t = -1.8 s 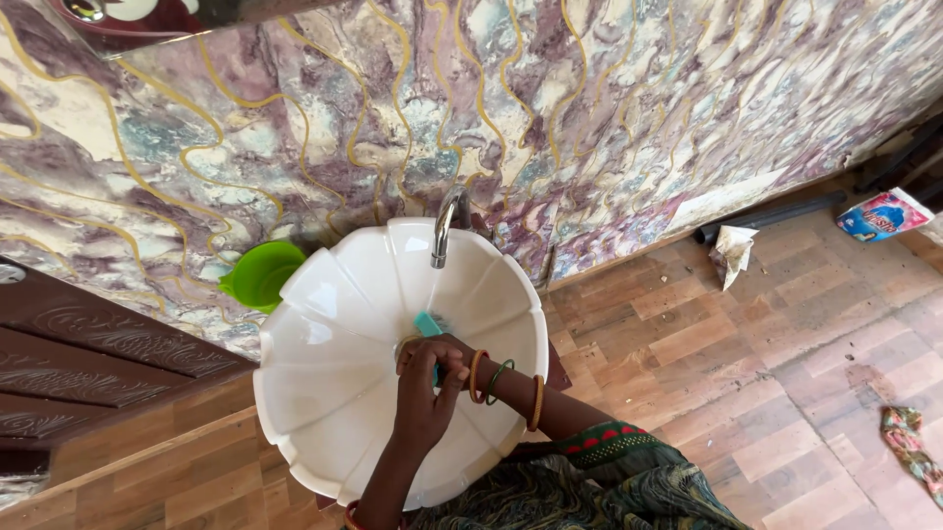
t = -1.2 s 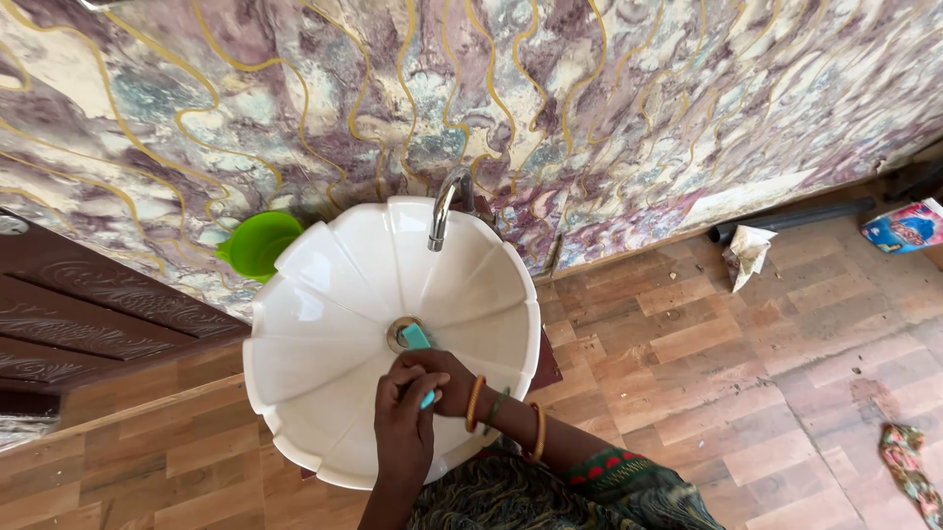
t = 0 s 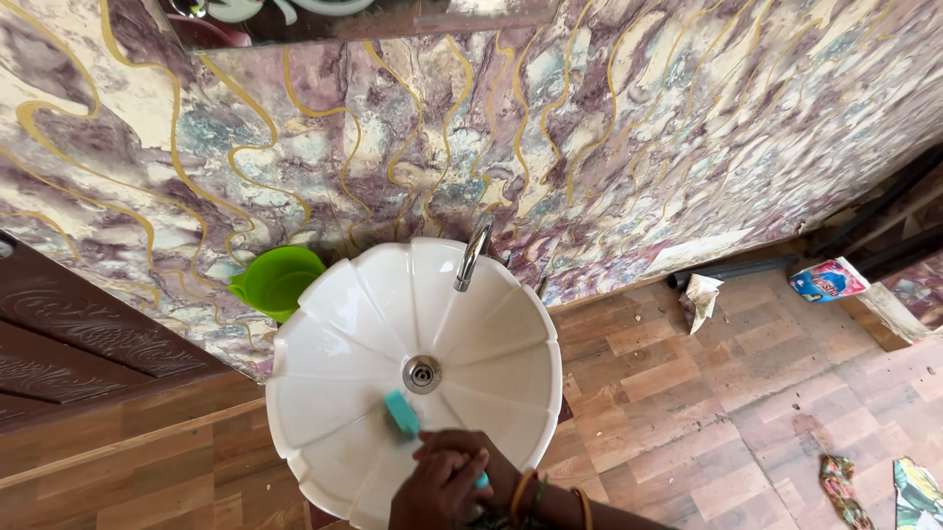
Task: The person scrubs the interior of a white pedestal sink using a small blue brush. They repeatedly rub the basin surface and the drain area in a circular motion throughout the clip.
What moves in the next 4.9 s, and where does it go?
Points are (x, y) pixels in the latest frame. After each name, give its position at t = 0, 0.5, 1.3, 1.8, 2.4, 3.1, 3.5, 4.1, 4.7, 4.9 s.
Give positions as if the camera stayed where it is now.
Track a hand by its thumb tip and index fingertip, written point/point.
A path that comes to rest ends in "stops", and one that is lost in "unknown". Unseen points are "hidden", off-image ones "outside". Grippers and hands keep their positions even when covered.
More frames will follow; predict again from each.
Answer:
small turquoise scrub brush: (407, 421) (395, 408) (375, 389) (382, 373) (345, 353) (375, 388) (376, 402) (361, 372) (337, 351) (383, 379)
left hand: (481, 490)/(482, 451) (458, 497)/(460, 456) (452, 479)/(444, 435) (464, 442)/(455, 409) (443, 419)/(427, 394) (454, 430)/(440, 415) (470, 434)/(453, 421) (446, 420)/(435, 410) (423, 410)/(415, 401) (453, 426)/(446, 416)
right hand: (438, 473)/(427, 455) (418, 481)/(409, 454) (404, 464)/(394, 450) (433, 433)/(422, 427) (412, 417)/(392, 407) (414, 420)/(397, 423) (444, 438)/(426, 440) (410, 412)/(398, 414) (396, 403)/(384, 401) (429, 417)/(421, 417)

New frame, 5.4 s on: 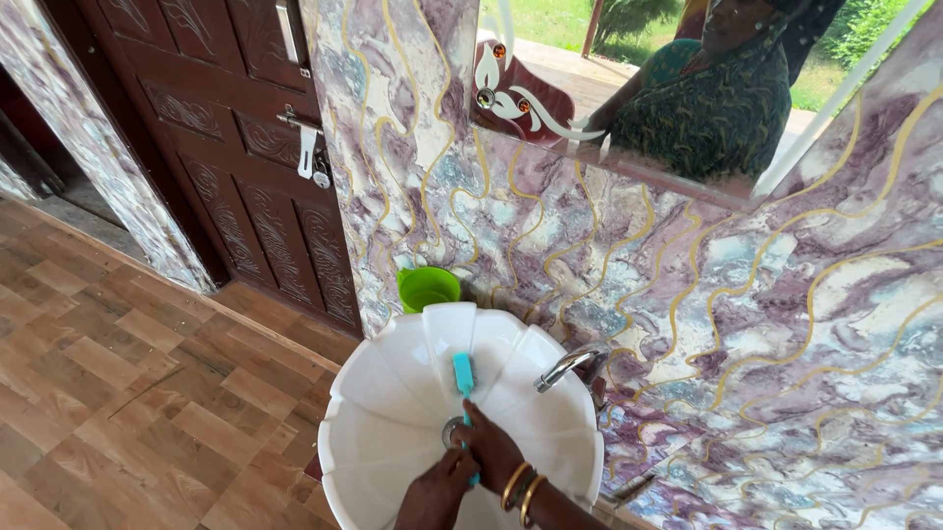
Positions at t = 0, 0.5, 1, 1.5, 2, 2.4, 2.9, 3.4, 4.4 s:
small turquoise scrub brush: (466, 384) (480, 367) (505, 363) (511, 362) (495, 389) (489, 373) (469, 399) (423, 424) (407, 465)
left hand: (464, 474)/(473, 461) (476, 469)/(477, 450) (485, 472)/(484, 448) (488, 475)/(489, 450) (500, 495)/(495, 471) (494, 487)/(491, 462) (490, 508)/(485, 480) (477, 529)/(467, 496) outside/(481, 520)
right hand: (465, 450)/(459, 438) (471, 426)/(472, 418) (487, 430)/(488, 419) (493, 431)/(494, 420) (489, 456)/(488, 450) (485, 443)/(484, 439) (475, 466)/(468, 461) (444, 485)/(445, 481) (440, 485)/(420, 466)

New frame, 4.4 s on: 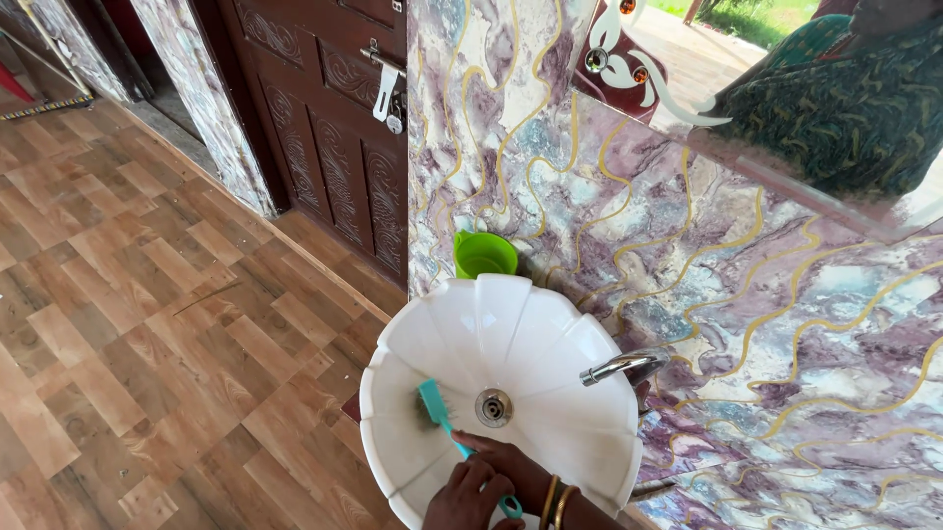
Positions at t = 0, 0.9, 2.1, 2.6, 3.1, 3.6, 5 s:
small turquoise scrub brush: (438, 412) (437, 385) (454, 343) (427, 368) (424, 376) (439, 393) (545, 454)
left hand: (514, 513)/(502, 480) (482, 511)/(480, 471) (515, 447)/(504, 422) (520, 450)/(502, 430) (516, 449)/(499, 431) (519, 451)/(503, 433) (574, 513)/(569, 486)
right hand: (466, 438)/(448, 416) (463, 443)/(450, 413) (479, 410)/(476, 409) (469, 419)/(469, 417) (468, 422)/(469, 421) (478, 433)/(468, 425) (550, 480)/(548, 481)

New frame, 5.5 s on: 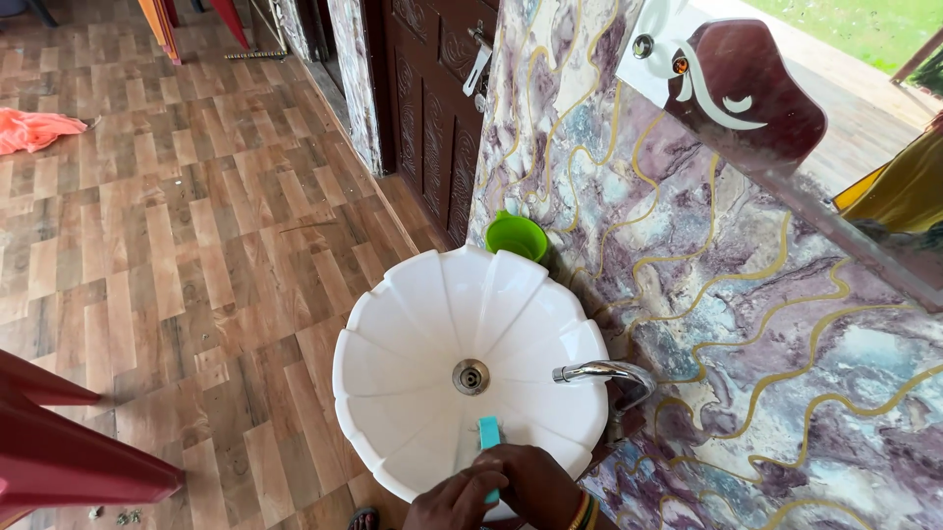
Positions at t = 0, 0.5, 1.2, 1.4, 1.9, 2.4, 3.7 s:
small turquoise scrub brush: (489, 439) (480, 414) (487, 444) (475, 393) (476, 396) (497, 411) (524, 419)
left hand: (488, 485)/(492, 466) (502, 465)/(496, 451) (513, 496)/(508, 476) (505, 462)/(501, 442) (499, 475)/(499, 449) (501, 477)/(506, 449) (514, 492)/(516, 462)
right hand: (491, 469)/(478, 465) (487, 451)/(477, 441) (490, 480)/(480, 463) (479, 436)/(469, 420) (476, 444)/(473, 431) (495, 454)/(485, 438) (512, 453)/(507, 450)

